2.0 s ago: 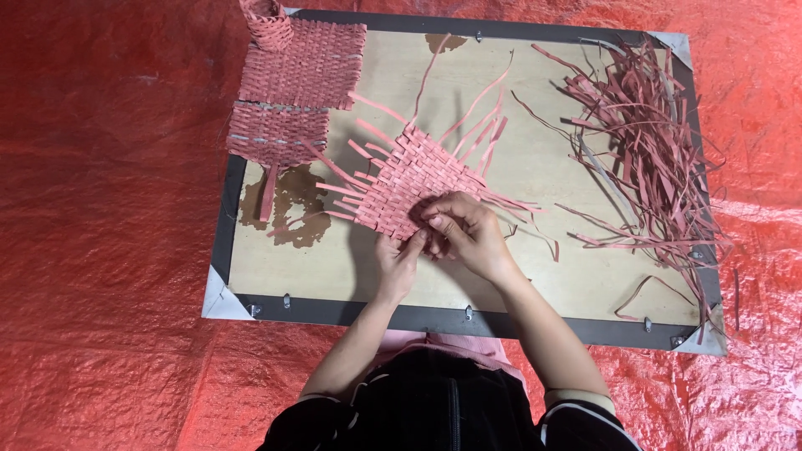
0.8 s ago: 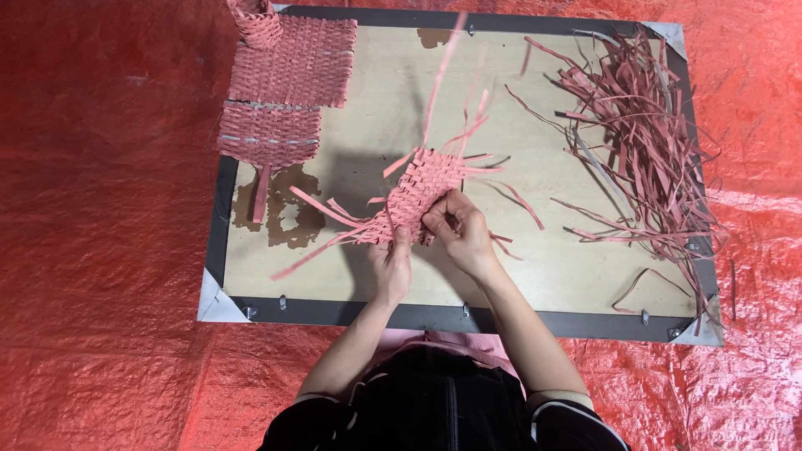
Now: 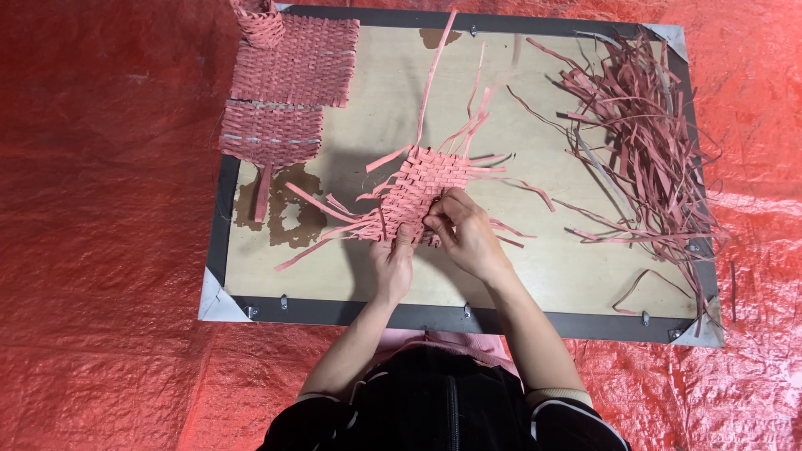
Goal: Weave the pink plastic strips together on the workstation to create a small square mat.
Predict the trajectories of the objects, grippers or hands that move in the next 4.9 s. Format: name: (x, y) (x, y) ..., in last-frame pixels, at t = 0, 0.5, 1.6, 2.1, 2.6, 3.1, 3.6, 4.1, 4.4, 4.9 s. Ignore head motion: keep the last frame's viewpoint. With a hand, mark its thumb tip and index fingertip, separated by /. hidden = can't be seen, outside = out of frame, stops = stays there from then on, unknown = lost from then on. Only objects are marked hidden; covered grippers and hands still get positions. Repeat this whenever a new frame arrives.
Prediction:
left hand: (412, 208)/(417, 231) (404, 209)/(410, 224) (411, 231)/(418, 229) (423, 237)/(427, 242) (430, 219)/(431, 235) (423, 227)/(419, 214) (393, 225)/(398, 223) (394, 228)/(401, 231) (395, 223)/(405, 229) (402, 223)/(410, 245)
right hand: (427, 218)/(433, 220) (425, 224)/(428, 221) (424, 226)/(420, 218) (425, 210)/(425, 210) (415, 214)/(410, 205) (417, 212)/(411, 211) (416, 217)/(413, 224) (417, 211)/(414, 219) (417, 221)/(422, 224) (422, 215)/(426, 219)

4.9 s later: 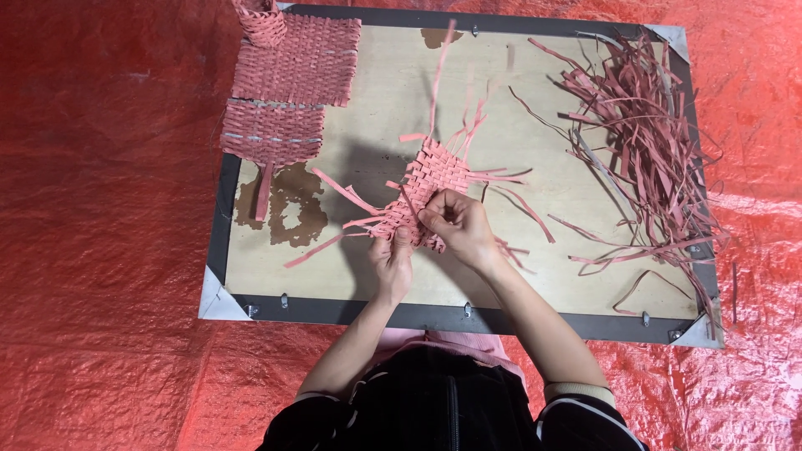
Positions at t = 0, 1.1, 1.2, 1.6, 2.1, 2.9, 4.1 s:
unfinished pink woven mat with loose strip ends: (424, 198) (429, 194) (430, 194) (420, 191) (415, 191) (429, 159) (427, 188)
left hand: (402, 223)/(410, 246) (403, 212)/(409, 220) (405, 216)/(411, 229) (392, 206)/(398, 211) (372, 211)/(393, 196) (406, 152)/(395, 134) (407, 161)/(409, 144)
right hand: (422, 216)/(427, 220) (423, 210)/(430, 200) (422, 213)/(430, 201) (450, 201)/(450, 196) (451, 225)/(461, 220) (447, 170)/(439, 163) (404, 157)/(401, 155)

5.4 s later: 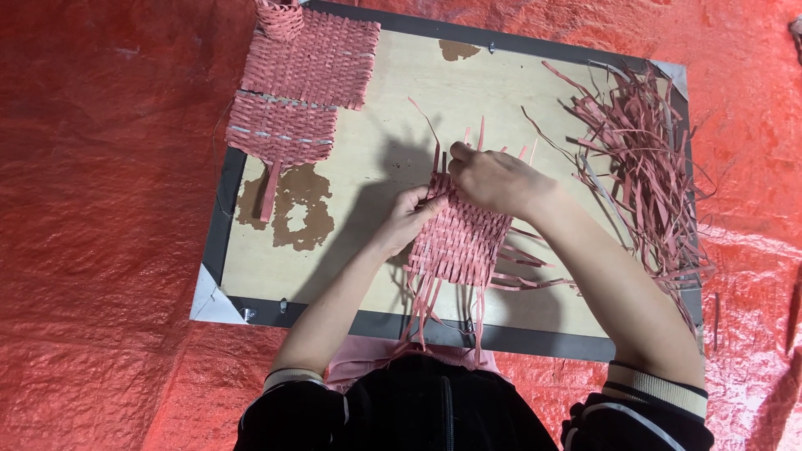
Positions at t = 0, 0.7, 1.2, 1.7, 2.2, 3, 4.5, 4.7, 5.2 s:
unfinished pink woven mat with loose strip ends: (461, 231) (459, 234) (462, 232) (460, 230) (456, 222) (457, 211) (452, 214) stops
left hand: (445, 194)/(447, 197) (447, 198)/(452, 201) (444, 200)/(450, 204) (449, 194)/(454, 202) (454, 210)/(449, 202) (445, 197)/(445, 179) (424, 183)/(423, 158) (426, 184)/(425, 159) (425, 184)/(430, 166)
right hand: (467, 188)/(466, 188) (469, 193)/(467, 189) (472, 167)/(471, 169) (468, 184)/(463, 191) (461, 176)/(460, 179) (473, 165)/(471, 139) (451, 160)/(451, 123) (455, 162)/(452, 128) (456, 177)/(444, 174)

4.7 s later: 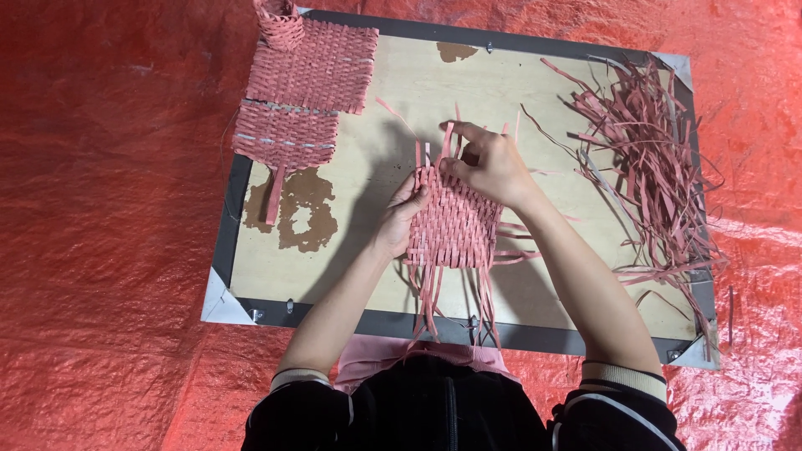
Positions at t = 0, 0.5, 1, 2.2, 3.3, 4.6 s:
unfinished pink woven mat with loose strip ends: (454, 218) (452, 222) (461, 234) stops
left hand: (426, 190)/(424, 165) (425, 189)/(430, 171) (444, 202)/(444, 195) (456, 215)/(453, 193) (461, 211)/(457, 194) (447, 203)/(449, 206)
right hand: (452, 167)/(448, 133) (452, 182)/(440, 179) (447, 197)/(443, 195) (467, 193)/(473, 187) (464, 195)/(473, 189) (466, 190)/(469, 197)

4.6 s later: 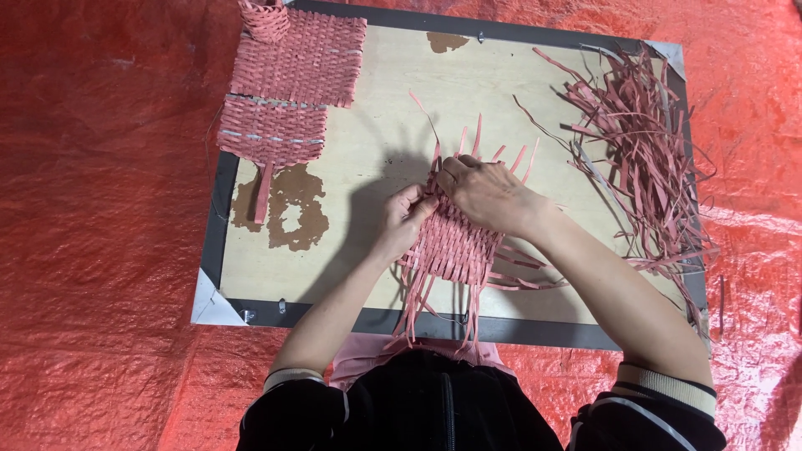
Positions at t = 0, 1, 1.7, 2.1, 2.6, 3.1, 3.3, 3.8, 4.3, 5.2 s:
unfinished pink woven mat with loose strip ends: (457, 231) (458, 232) (457, 228) (457, 225) (458, 230) (453, 214) (453, 212) (451, 219) (455, 228) (450, 214)
left hand: (439, 198)/(441, 200) (438, 199)/(445, 203) (436, 195)/(444, 193) (436, 197)/(442, 193) (438, 196)/(442, 202) (427, 184)/(431, 186) (429, 186)/(431, 185) (432, 191)/(434, 187) (435, 192)/(433, 193) (423, 188)/(426, 188)
right hand: (457, 184)/(460, 191) (449, 198)/(453, 194) (444, 192)/(455, 190) (455, 190)/(457, 187) (447, 190)/(447, 194) (443, 185)/(442, 182) (446, 181)/(441, 170) (444, 170)/(446, 172) (444, 190)/(447, 188) (440, 201)/(436, 194)

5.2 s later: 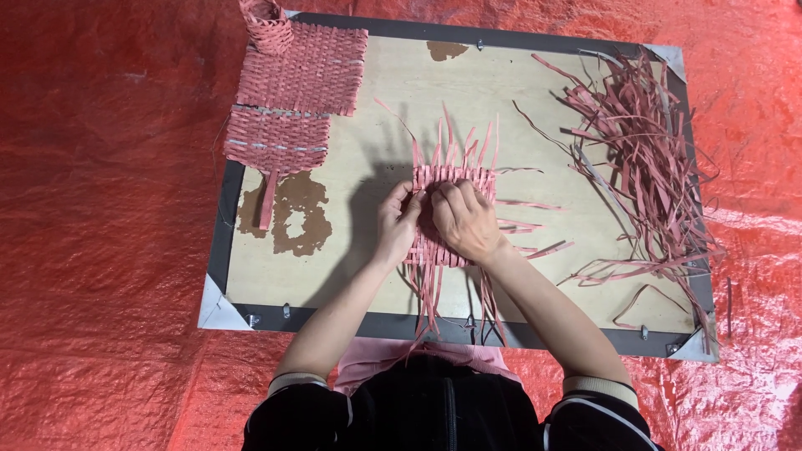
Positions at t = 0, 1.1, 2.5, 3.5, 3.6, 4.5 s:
unfinished pink woven mat with loose strip ends: (451, 215) (461, 226) (457, 221) (455, 218) (456, 217) (463, 230)
left hand: (423, 191)/(427, 190) (436, 197)/(440, 196) (429, 200)/(424, 177) (429, 193)/(425, 167) (429, 194)/(425, 167) (445, 199)/(439, 170)
right hand: (440, 202)/(437, 196) (450, 177)/(446, 178) (454, 159)/(451, 131) (447, 159)/(444, 129) (440, 151)/(434, 125) (456, 172)/(448, 178)

